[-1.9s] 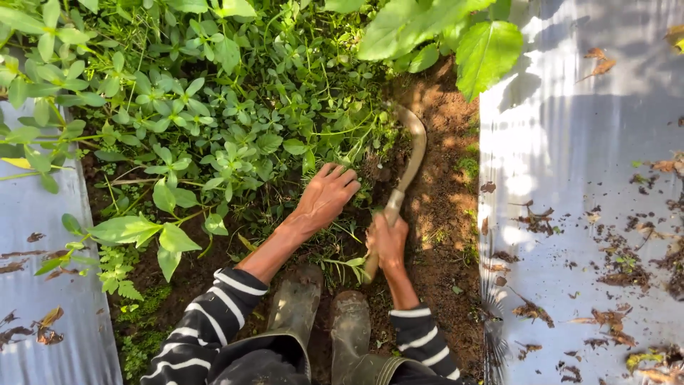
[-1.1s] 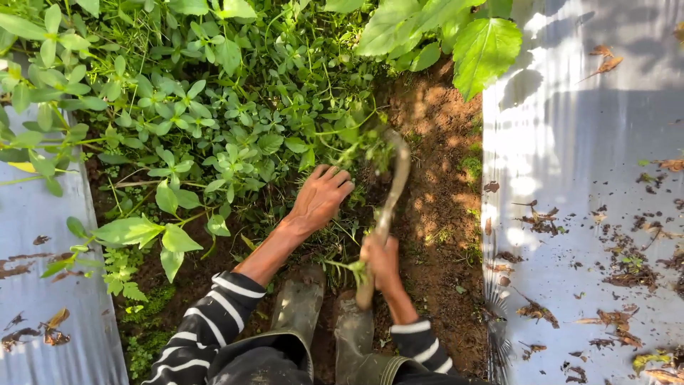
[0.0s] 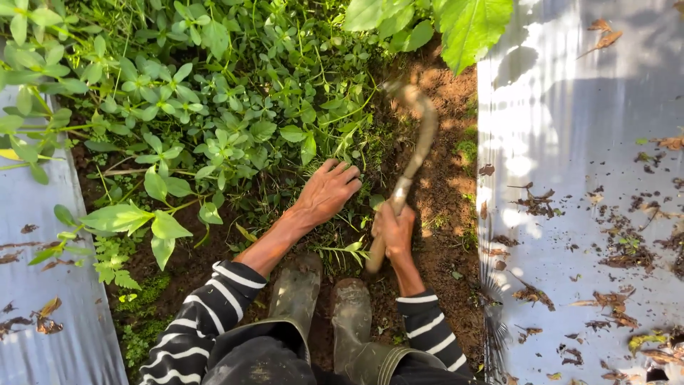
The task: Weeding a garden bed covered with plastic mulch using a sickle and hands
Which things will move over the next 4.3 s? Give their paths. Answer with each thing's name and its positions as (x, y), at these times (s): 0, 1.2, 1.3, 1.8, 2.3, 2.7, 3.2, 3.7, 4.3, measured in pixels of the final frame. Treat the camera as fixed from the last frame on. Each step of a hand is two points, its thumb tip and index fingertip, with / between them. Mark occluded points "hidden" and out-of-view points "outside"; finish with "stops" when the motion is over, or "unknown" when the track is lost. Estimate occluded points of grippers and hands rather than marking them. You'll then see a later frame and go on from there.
curved sickle with wooden handle: (408, 174) (419, 212) (441, 201) (412, 210) (431, 214) (412, 206) (382, 208) (395, 197) (354, 226)
bunch of cut green weeds: hidden hidden hidden hidden (338, 220) (313, 254) (293, 262) (297, 254) (289, 281)
left hand: (351, 183)/(351, 187) (359, 208)/(380, 183) (367, 210)/(380, 186) (361, 213)/(373, 184) (364, 194)/(396, 143) (311, 233)/(325, 211) (292, 249)/(274, 218) (295, 247)/(275, 211) (296, 279)/(283, 246)
right hand: (381, 207)/(378, 212) (394, 244)/(394, 248) (403, 233)/(402, 236) (390, 235)/(392, 240) (396, 247)/(395, 253) (383, 241)/(383, 249) (367, 240)/(363, 246) (376, 226)/(370, 237) (346, 258)/(345, 260)

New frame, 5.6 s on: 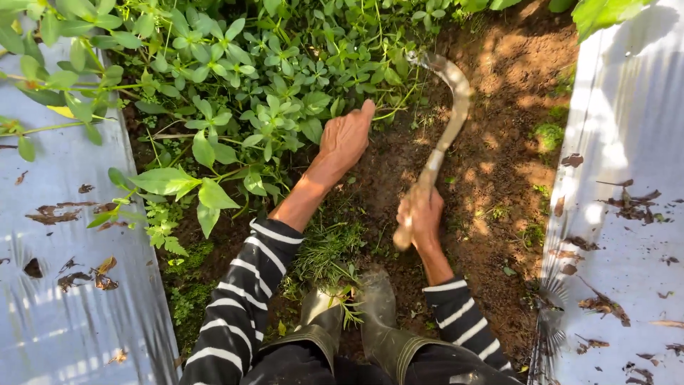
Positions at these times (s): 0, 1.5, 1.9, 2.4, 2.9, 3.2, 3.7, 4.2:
curved sickle with wooden handle: (440, 150) (383, 178) (378, 187) (421, 154) (398, 164) (383, 171) (380, 166) (406, 145)
left hand: (370, 116)/(365, 128) (270, 173)/(270, 183) (298, 202)/(306, 197) (291, 218)/(311, 203) (340, 229)/(336, 204) (338, 237)/(331, 216) (335, 234)/(324, 217) (303, 214)/(306, 205)
right hand: (424, 177)/(407, 196) (390, 192)/(383, 206) (381, 207)/(377, 227) (404, 196)/(396, 202) (390, 185)/(384, 203) (380, 194)/(376, 211) (378, 184)/(379, 203) (396, 173)/(388, 188)

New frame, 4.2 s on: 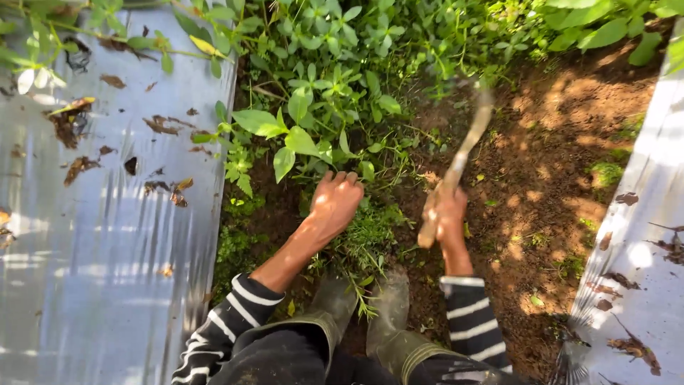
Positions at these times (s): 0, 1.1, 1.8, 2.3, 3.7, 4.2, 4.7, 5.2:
curved sickle with wooden handle: (461, 158) (471, 144) (459, 159) (473, 151) (448, 161) (452, 164) (454, 149) (411, 188)
left hand: (350, 200)/(354, 193) (361, 205)/(366, 201) (361, 210)/(365, 204) (361, 211)/(366, 205) (362, 211)/(366, 209) (361, 208)/(364, 210) (363, 206)/(365, 207) (370, 193)/(400, 165)
right hand: (445, 182)/(434, 195) (458, 167)/(444, 184) (447, 178)/(433, 195) (456, 174)/(440, 190) (440, 176)/(426, 192) (441, 180)/(428, 197) (440, 173)/(426, 189) (407, 213)/(403, 219)

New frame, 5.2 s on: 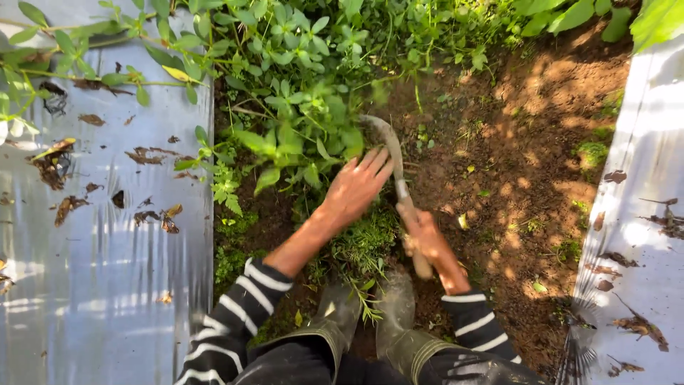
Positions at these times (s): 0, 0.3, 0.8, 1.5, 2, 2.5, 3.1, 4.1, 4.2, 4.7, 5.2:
curved sickle with wooden handle: (401, 187) (420, 201) (465, 199) (437, 191) (394, 194) (417, 146) (405, 184) (375, 147) (394, 158) (379, 165) (429, 135)
left hand: (361, 196)/(387, 166) (360, 176)/(373, 130) (347, 202)/(352, 201) (332, 208)/(341, 204) (336, 212)/(336, 200) (329, 227)/(324, 209) (317, 159)/(307, 114) (310, 165)/(313, 156) (314, 173)/(318, 163) (341, 193)/(342, 181) (352, 197)/(351, 188)
right hand: (399, 213)/(397, 219) (418, 231)/(414, 235) (437, 233)/(430, 240) (418, 235)/(415, 238) (403, 212)/(399, 221) (408, 182)/(401, 196) (401, 212)/(400, 221) (395, 177)/(401, 175) (405, 188)/(409, 185) (402, 192)/(410, 191) (408, 186)/(410, 183)

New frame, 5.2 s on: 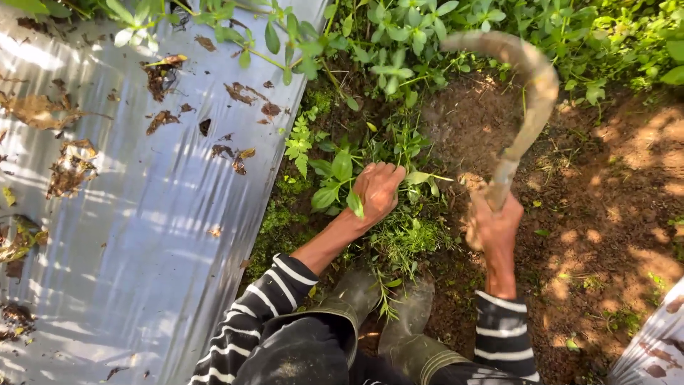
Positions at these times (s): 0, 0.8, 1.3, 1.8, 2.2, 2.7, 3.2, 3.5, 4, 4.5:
curved sickle with wooden handle: (514, 153) (492, 171) (487, 178) (495, 171) (471, 179) (477, 187) (447, 202) (481, 170) (473, 167) (474, 170)
bunch of cut green weeds: (406, 227) (406, 227) (403, 212) (402, 215) (403, 211) (401, 209) (399, 208) (383, 205) stops
left hand: (405, 190)/(407, 180) (408, 169)/(398, 124) (389, 167)/(392, 166) (380, 222)/(388, 205) (382, 220)/(392, 194) (401, 230)/(395, 178) (393, 203)/(380, 172) (291, 140)/(297, 113) (314, 134)/(318, 122) (322, 191)/(320, 181)
right hand: (471, 197)/(474, 195) (458, 213)/(459, 215) (449, 215)/(452, 218) (454, 213)/(453, 212) (454, 216)/(458, 213) (452, 225)/(451, 223) (443, 241)/(451, 233) (460, 218)/(457, 211) (451, 222)/(449, 218) (449, 223)/(446, 220)

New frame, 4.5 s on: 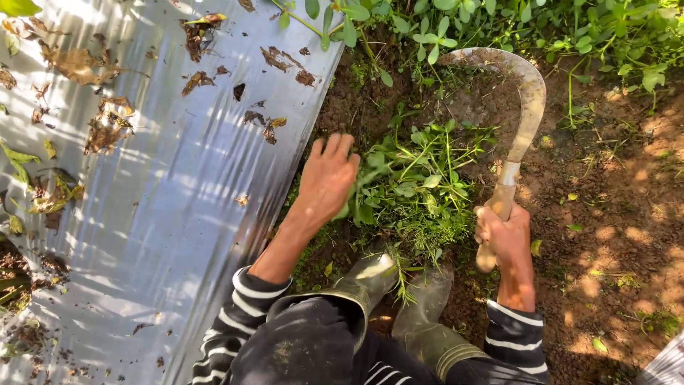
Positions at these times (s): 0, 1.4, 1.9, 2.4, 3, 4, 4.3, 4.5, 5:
curved sickle with wooden handle: (514, 160) (473, 228) (485, 207) (678, 219) (683, 122) outside outside outside outside
bunch of cut green weeds: (417, 188) (432, 185) (437, 164) (437, 154) (487, 139) stops
left hand: (353, 172)/(352, 161) (426, 191)/(441, 182) (416, 180)/(445, 155) (416, 203)/(449, 141) outside outside outside outside (666, 33)/(665, 34)
right hand: (482, 214)/(479, 210) (463, 260)/(466, 264) (474, 240)/(479, 244) (604, 247)/(602, 248) (628, 159)/(634, 161) (657, 175)/(643, 179) (679, 165)/(668, 169) (646, 167)/(640, 170) outside

